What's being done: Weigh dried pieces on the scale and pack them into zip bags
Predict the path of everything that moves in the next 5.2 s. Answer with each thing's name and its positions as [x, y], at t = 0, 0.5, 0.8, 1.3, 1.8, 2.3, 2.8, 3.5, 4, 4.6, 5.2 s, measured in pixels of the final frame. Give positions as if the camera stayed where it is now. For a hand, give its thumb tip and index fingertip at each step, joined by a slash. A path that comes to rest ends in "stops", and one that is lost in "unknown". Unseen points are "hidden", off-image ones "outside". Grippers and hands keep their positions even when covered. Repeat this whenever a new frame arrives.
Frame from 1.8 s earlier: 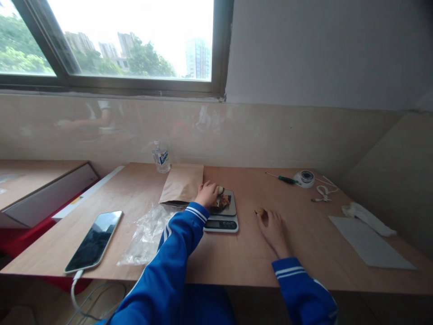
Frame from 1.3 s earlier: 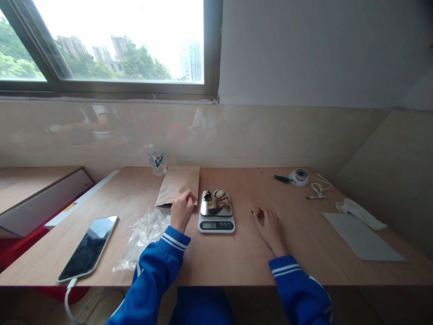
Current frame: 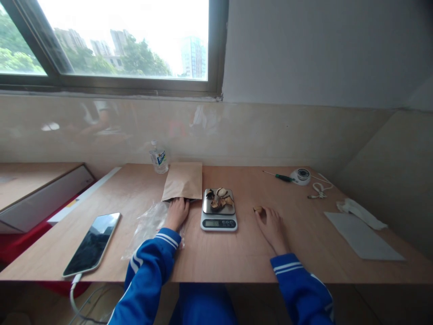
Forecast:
curled brown dried peel: [258, 209] [262, 208] [262, 210] [260, 210] [260, 209] [261, 210] [264, 215] [244, 215] [219, 205] [211, 207] [213, 206]
large tan dried peel: hidden hidden hidden hidden [188, 204] [187, 210] [206, 196] [197, 198] [197, 200] [197, 199] [200, 206]
left hand: [187, 201]/[184, 198] [187, 202]/[187, 200] [189, 203]/[188, 200] [191, 205]/[187, 198] [191, 208]/[188, 205] [188, 216]/[188, 203] [207, 206]/[201, 186] [203, 207]/[195, 195] [202, 208]/[195, 197] [202, 208]/[195, 197] [201, 209]/[202, 197]
right hand: [257, 213]/[260, 209] [262, 211]/[265, 205] [262, 214]/[264, 209] [261, 216]/[263, 200] [259, 215]/[259, 206] [260, 215]/[260, 208] [260, 213]/[261, 215] [243, 213]/[239, 212] [218, 206]/[217, 203] [211, 209]/[210, 209] [223, 205]/[220, 201]

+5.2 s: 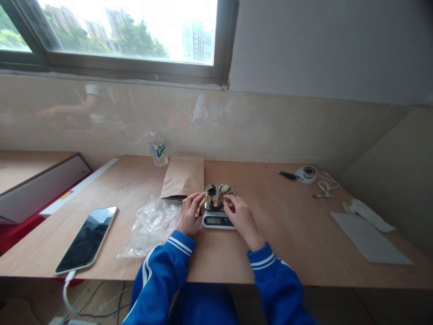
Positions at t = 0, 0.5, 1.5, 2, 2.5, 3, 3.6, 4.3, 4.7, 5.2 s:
large tan dried peel: [202, 202] [206, 212] [207, 208] [203, 208] [201, 202] [200, 203] [200, 204] [204, 207] stops
small dark dried peel: hidden hidden [233, 198] [241, 195] [245, 204] stops
left hand: [203, 206]/[205, 193] [209, 213]/[215, 201] [209, 212]/[214, 200] [205, 209]/[209, 197] [205, 205]/[205, 195] [205, 205]/[202, 197] [193, 200]/[197, 195] [196, 202]/[200, 198] stops
right hand: [227, 203]/[223, 198] [226, 208]/[223, 209] [239, 201]/[239, 198] [243, 199]/[244, 201] [278, 220]/[275, 226] [277, 219]/[275, 226] [277, 219]/[275, 224] [261, 209]/[258, 211] [259, 214]/[254, 215] [259, 215]/[254, 215]

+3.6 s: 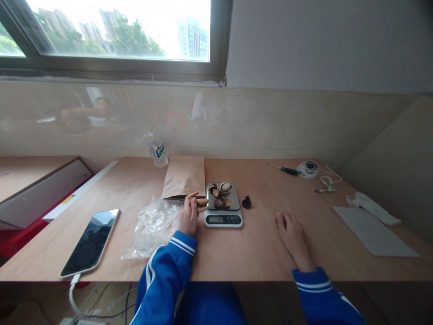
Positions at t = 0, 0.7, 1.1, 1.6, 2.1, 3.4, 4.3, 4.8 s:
large tan dried peel: [202, 203] [206, 206] [206, 207] [206, 208] [258, 231] [262, 224] hidden hidden
small dark dried peel: [246, 202] [246, 202] [246, 202] [246, 202] [246, 202] [246, 202] [247, 203] [270, 197]
left hand: [194, 199]/[198, 194] [198, 202]/[201, 197] [198, 202]/[201, 199] [199, 202]/[201, 199] [244, 218]/[244, 203] [184, 199]/[186, 196] [189, 221]/[187, 204] [190, 222]/[190, 208]
right hand: [280, 215]/[278, 221] [263, 207]/[260, 208] [261, 211]/[256, 213] [261, 212]/[256, 212] [269, 210]/[265, 210] [270, 210]/[264, 210] [253, 213]/[248, 201] [248, 209]/[242, 198]

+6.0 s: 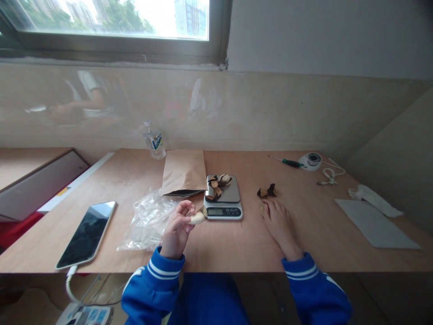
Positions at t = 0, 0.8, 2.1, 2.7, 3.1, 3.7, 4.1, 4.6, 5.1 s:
pale cream dried peel: [198, 217] [217, 192] [188, 194] [194, 195] [198, 195] [232, 190] stops
left hand: [191, 218]/[191, 205] [212, 193]/[213, 190] [183, 197]/[185, 192] [203, 203]/[211, 197] [195, 205]/[197, 200] [236, 195]/[239, 190] [201, 190]/[206, 187] [196, 196]/[202, 196] [201, 196]/[205, 192]

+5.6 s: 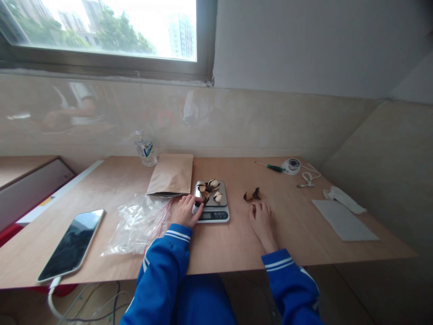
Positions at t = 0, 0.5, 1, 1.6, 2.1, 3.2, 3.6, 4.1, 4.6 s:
curled brown dried peel: [202, 200] [237, 211] [239, 209] [239, 209] [239, 209] [240, 210] [245, 206] [248, 204] [246, 199]
large tan dried peel: [248, 196] [248, 196] [248, 196] [247, 197] [244, 198] [207, 194] stops
left hand: [202, 204]/[202, 203] [231, 222]/[235, 218] [200, 206]/[209, 203] [182, 205]/[190, 207] [183, 205]/[190, 208] [184, 207]/[191, 210] [184, 207]/[191, 211] [178, 210]/[187, 210] [150, 223]/[153, 214]
right hand: [253, 207]/[251, 207] [258, 206]/[256, 208] [250, 203]/[246, 191] [247, 198]/[247, 193] [243, 202]/[241, 196] [237, 211]/[236, 203] [244, 206]/[242, 202] [248, 205]/[246, 198] [260, 203]/[260, 191]

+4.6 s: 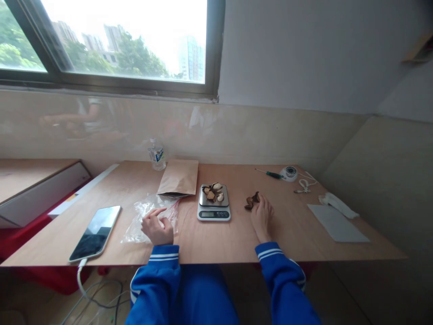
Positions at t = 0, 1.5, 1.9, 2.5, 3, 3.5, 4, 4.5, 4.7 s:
large tan dried peel: [210, 195] [188, 199] [188, 199] [190, 198] [191, 199] [189, 201] [247, 208] stops
small dark dried peel: [256, 197] [238, 193] [207, 191] [216, 194] stops
left hand: [163, 216]/[166, 209] [186, 199]/[182, 198] [187, 198]/[185, 197] [188, 198]/[190, 196] [187, 197]/[190, 197] [186, 200]/[185, 200] [235, 211]/[233, 202] [166, 213]/[166, 210] [164, 215]/[163, 219]
right hand: [259, 204]/[259, 193] [238, 198]/[235, 194] [210, 197]/[206, 194] [239, 198]/[236, 192] [252, 204]/[251, 200] [255, 205]/[252, 203] [265, 204]/[260, 203] [258, 205]/[255, 204] [256, 204]/[253, 204]

